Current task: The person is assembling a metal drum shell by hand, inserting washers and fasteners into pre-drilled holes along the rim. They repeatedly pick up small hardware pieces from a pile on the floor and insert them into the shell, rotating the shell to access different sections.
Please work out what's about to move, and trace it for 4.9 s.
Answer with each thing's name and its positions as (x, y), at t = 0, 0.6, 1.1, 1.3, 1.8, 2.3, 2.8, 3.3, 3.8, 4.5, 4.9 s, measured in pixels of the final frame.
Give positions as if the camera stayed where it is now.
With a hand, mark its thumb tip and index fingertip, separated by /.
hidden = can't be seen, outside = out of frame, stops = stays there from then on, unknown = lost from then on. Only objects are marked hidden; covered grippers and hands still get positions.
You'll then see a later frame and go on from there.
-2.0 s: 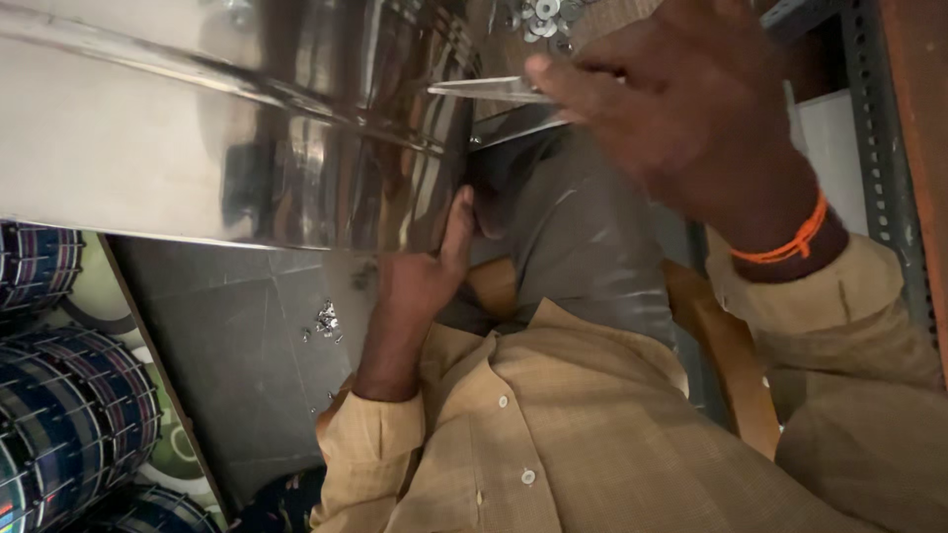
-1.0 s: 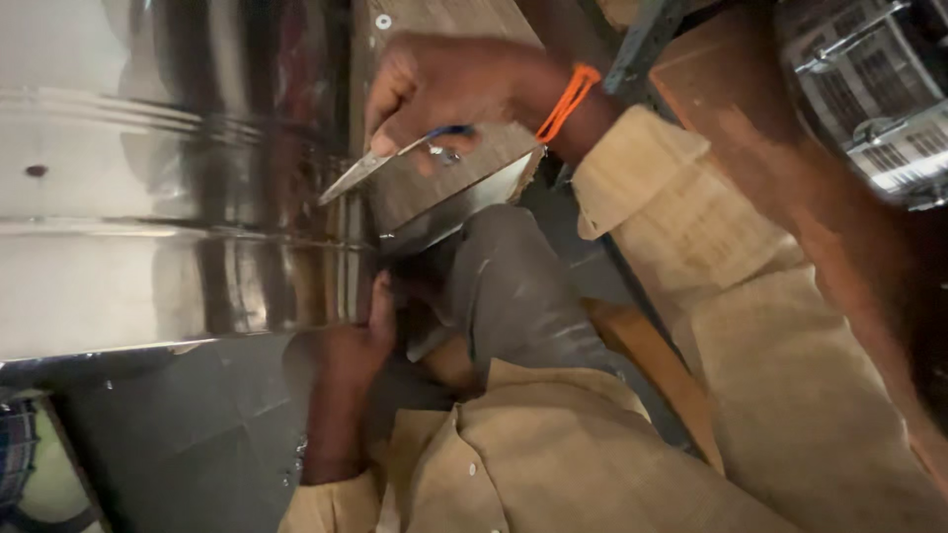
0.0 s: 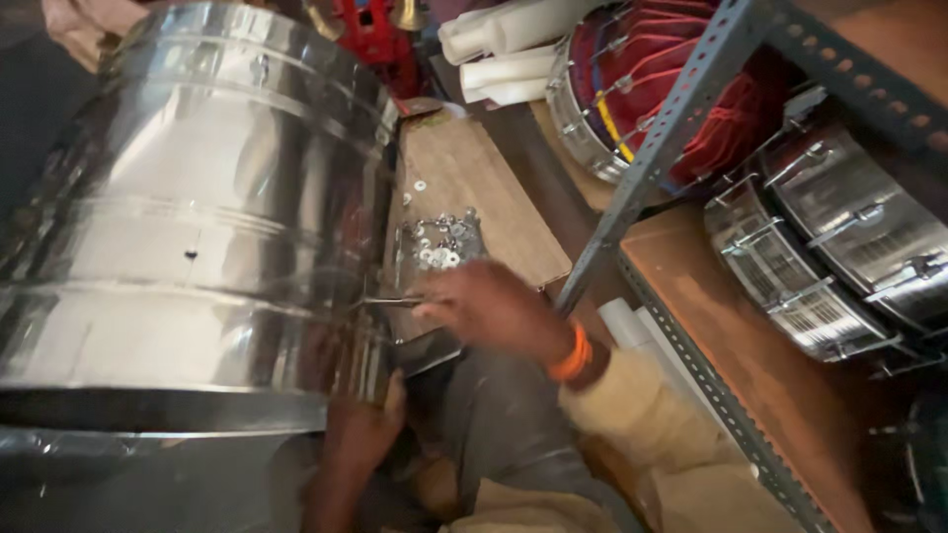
large steel drum shell: (207, 215) (199, 232) (192, 240) (197, 253) (207, 285) (200, 299) (181, 320) (197, 311) (181, 303) (197, 314) (166, 331)
blue-handled scissors: (415, 301) (378, 303) (375, 296) (384, 302) (404, 297) (376, 335) (366, 330) (356, 325) hidden hidden (335, 311)
left hand: (398, 377)/(381, 352) (398, 377)/(383, 364) (389, 385)/(360, 355) (393, 382)/(367, 359) (396, 400)/(371, 392) (402, 393)/(380, 385) (402, 385)/(389, 376) (409, 391)/(386, 409) (392, 392)/(371, 372) (394, 380)/(379, 348) (362, 377)/(331, 333)
right hand: (424, 316)/(414, 297) (435, 303)/(396, 284) (419, 302)/(381, 284) (425, 306)/(391, 287) (411, 301)/(403, 290) (432, 352)/(398, 314) (337, 323)/(337, 317) (387, 307)/(382, 302) (340, 361)/(339, 349) (316, 402)/(303, 393) (358, 324)/(323, 291)

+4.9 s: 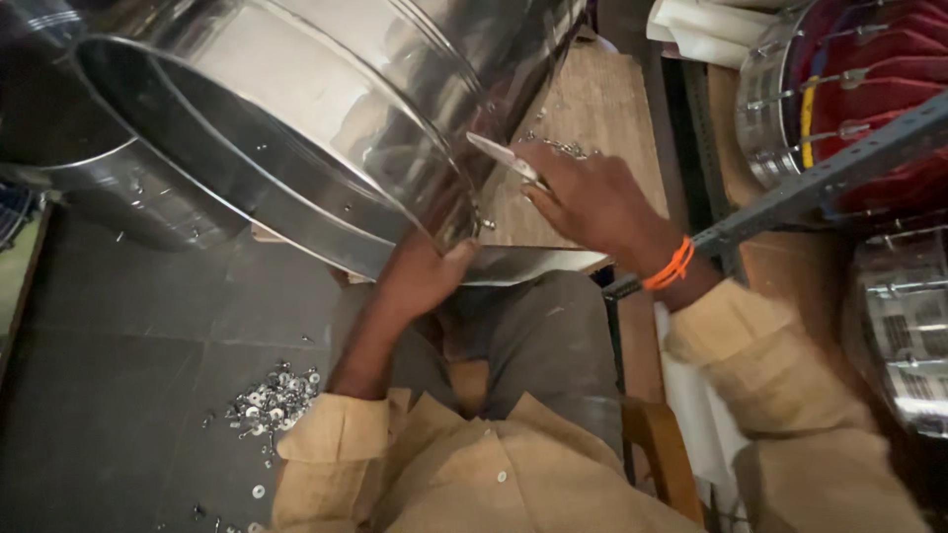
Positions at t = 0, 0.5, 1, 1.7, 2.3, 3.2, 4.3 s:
large steel drum shell: (326, 104) (336, 113) (362, 125) (344, 130) (325, 134) (402, 71) (410, 62)
blue-handled scissors: (515, 163) (652, 200) (628, 185) (643, 200) stops
metal eye bolt with washer: hidden hidden hidden (577, 206) (534, 202) (560, 197) (555, 210)
left hand: (470, 247)/(460, 190) (469, 276)/(443, 281) (478, 292)/(446, 261) (463, 341)/(447, 294) (421, 237)/(435, 225) (435, 253)/(439, 237) (476, 239)/(472, 208)
right hand: (516, 190)/(507, 138) (643, 213)/(653, 185) (624, 207)/(625, 187) (579, 210)/(577, 196) (540, 213)/(548, 192) (567, 217)/(572, 193) (552, 229)/(564, 201)

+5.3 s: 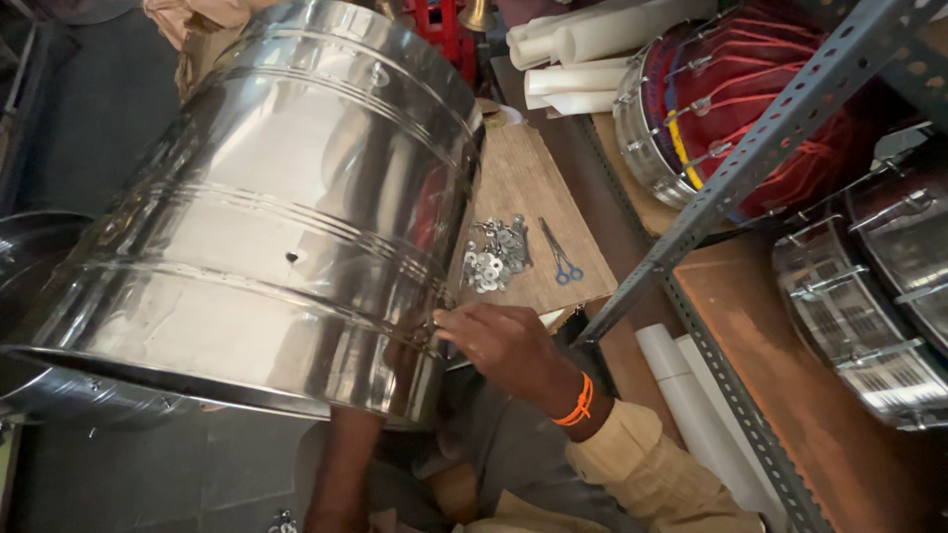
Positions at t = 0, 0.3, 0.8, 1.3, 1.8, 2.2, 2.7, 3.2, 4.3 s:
large steel drum shell: (281, 215) (282, 218) (283, 216) (288, 238) (306, 250) (304, 253) (304, 256) (314, 255) (310, 244)
metal eye bolt with washer: (432, 324) (429, 327) (429, 329) (425, 328) (447, 330) (446, 331) (447, 331) (464, 318) (449, 318)
left hand: (397, 351)/(384, 323) (412, 337)/(398, 309) (425, 330)/(412, 301) (428, 341)/(415, 310) (442, 358)/(429, 324) (442, 349)/(428, 323) (444, 352)/(436, 326) (445, 353)/(442, 332) (445, 350)/(435, 318)
right hand: (449, 340)/(443, 325) (444, 337)/(437, 320) (437, 332)/(439, 319) (439, 337)/(431, 313) (456, 341)/(455, 317) (451, 337)/(450, 316) (461, 340)/(455, 325) (474, 325)/(477, 311) (460, 323)/(458, 310)

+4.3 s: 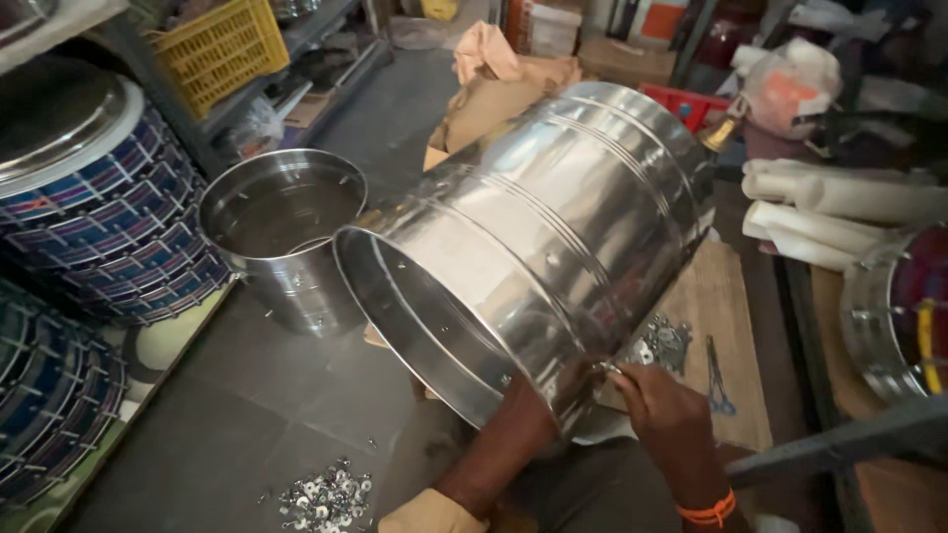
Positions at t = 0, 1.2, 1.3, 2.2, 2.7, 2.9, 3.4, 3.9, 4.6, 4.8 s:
large steel drum shell: (526, 252) (526, 231) (528, 235) (537, 206) (554, 203) (555, 212) (562, 208) (552, 214) stops
metal eye bolt with washer: (607, 369) (603, 356) (603, 359) (615, 348) (627, 358) (628, 362) (621, 359) stops
left hand: (588, 395)/(595, 362) (577, 371)/(583, 345) (575, 369)/(581, 343) (576, 354)/(581, 326) (577, 351)/(583, 322) (575, 352)/(581, 324) (572, 355)/(579, 326) (572, 354)/(579, 322) stops
right hand: (616, 378)/(620, 366) (607, 370)/(619, 358) (608, 370)/(620, 360) (611, 364)/(632, 359) (634, 359)/(633, 369) (632, 385)/(647, 371) (621, 381)/(641, 366) (615, 357)/(622, 379) (616, 375)/(634, 372) (618, 382)/(639, 374)

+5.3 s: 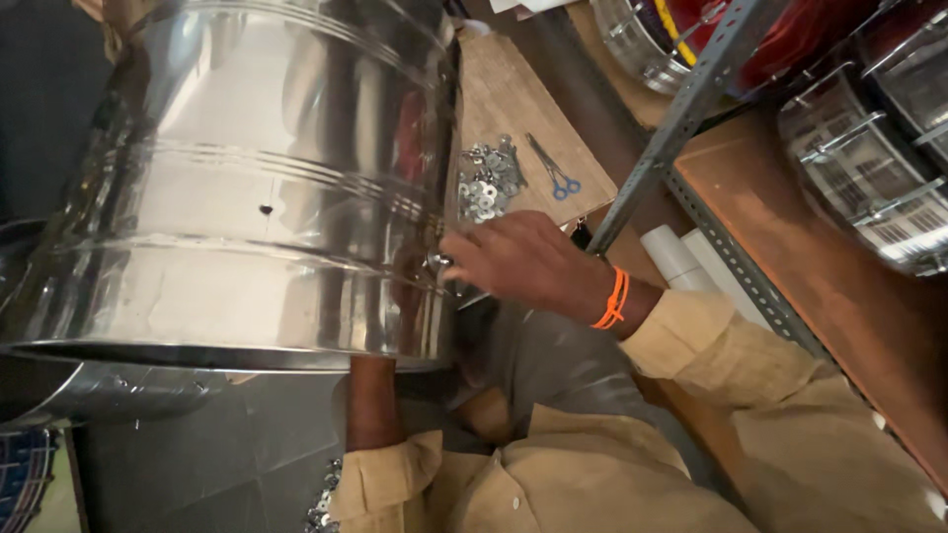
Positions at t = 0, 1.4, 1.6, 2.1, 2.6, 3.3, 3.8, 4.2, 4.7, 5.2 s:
large steel drum shell: (267, 170) (254, 222) (245, 227) (251, 233) (244, 243) (280, 284) (275, 272) (269, 265) (267, 290) (219, 314)
metal eye bolt with washer: (440, 261) (440, 269) (447, 266) (435, 267) (440, 265) (433, 268) (433, 272) (433, 263) (449, 267) (407, 303)
left hand: (401, 273)/(380, 239) (404, 274)/(379, 239) (403, 274)/(377, 239) (403, 276)/(377, 239) (416, 276)/(391, 237) (409, 287)/(381, 246) (412, 282)/(384, 240) (414, 280)/(387, 239) (472, 400)/(446, 383) (400, 349)/(381, 321)
right hand: (451, 281)/(460, 249) (456, 282)/(463, 256) (441, 266)/(459, 281) (462, 268)/(437, 256) (440, 278)/(448, 273) (434, 263)/(463, 283) (457, 258)/(461, 254) (438, 262)/(458, 290) (502, 404)/(487, 371) (513, 480)/(475, 448)

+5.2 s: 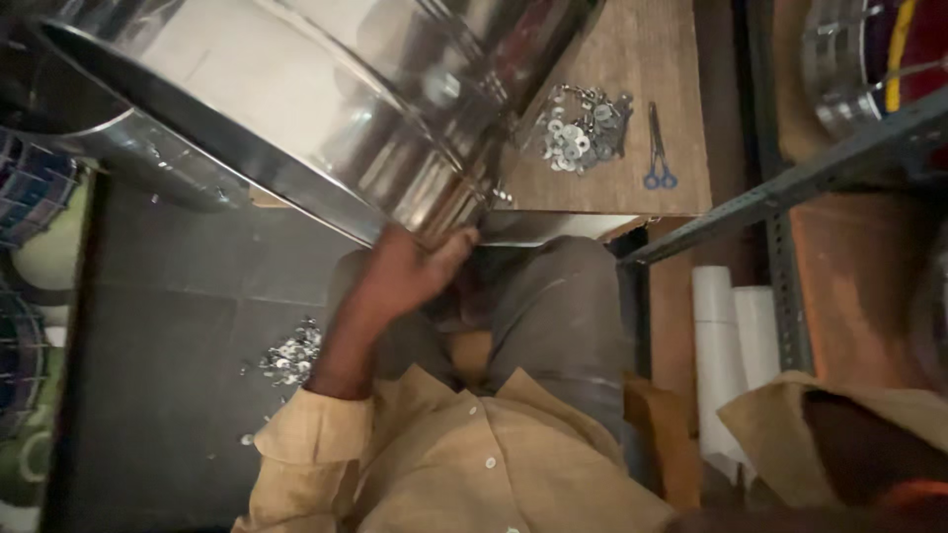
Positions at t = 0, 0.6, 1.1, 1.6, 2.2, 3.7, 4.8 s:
large steel drum shell: (326, 89) (357, 107) (373, 65) outside (392, 11) outside (327, 118)
metal eye bolt with washer: (499, 195) (504, 153) (543, 184) (585, 121) (521, 169) (489, 182) (471, 204)
left hand: (467, 234)/(464, 197) (429, 182)/(418, 142) (534, 221)/(519, 192) (376, 20)/outside (455, 175)/(444, 136) (447, 263)/(399, 273) (466, 307)/(469, 289)
right hand: (515, 418)/(496, 366) (619, 384)/(599, 304) (605, 166)/(644, 71) (583, 114)/(620, 64) (539, 158)/(515, 158) (518, 162)/(508, 149) unknown

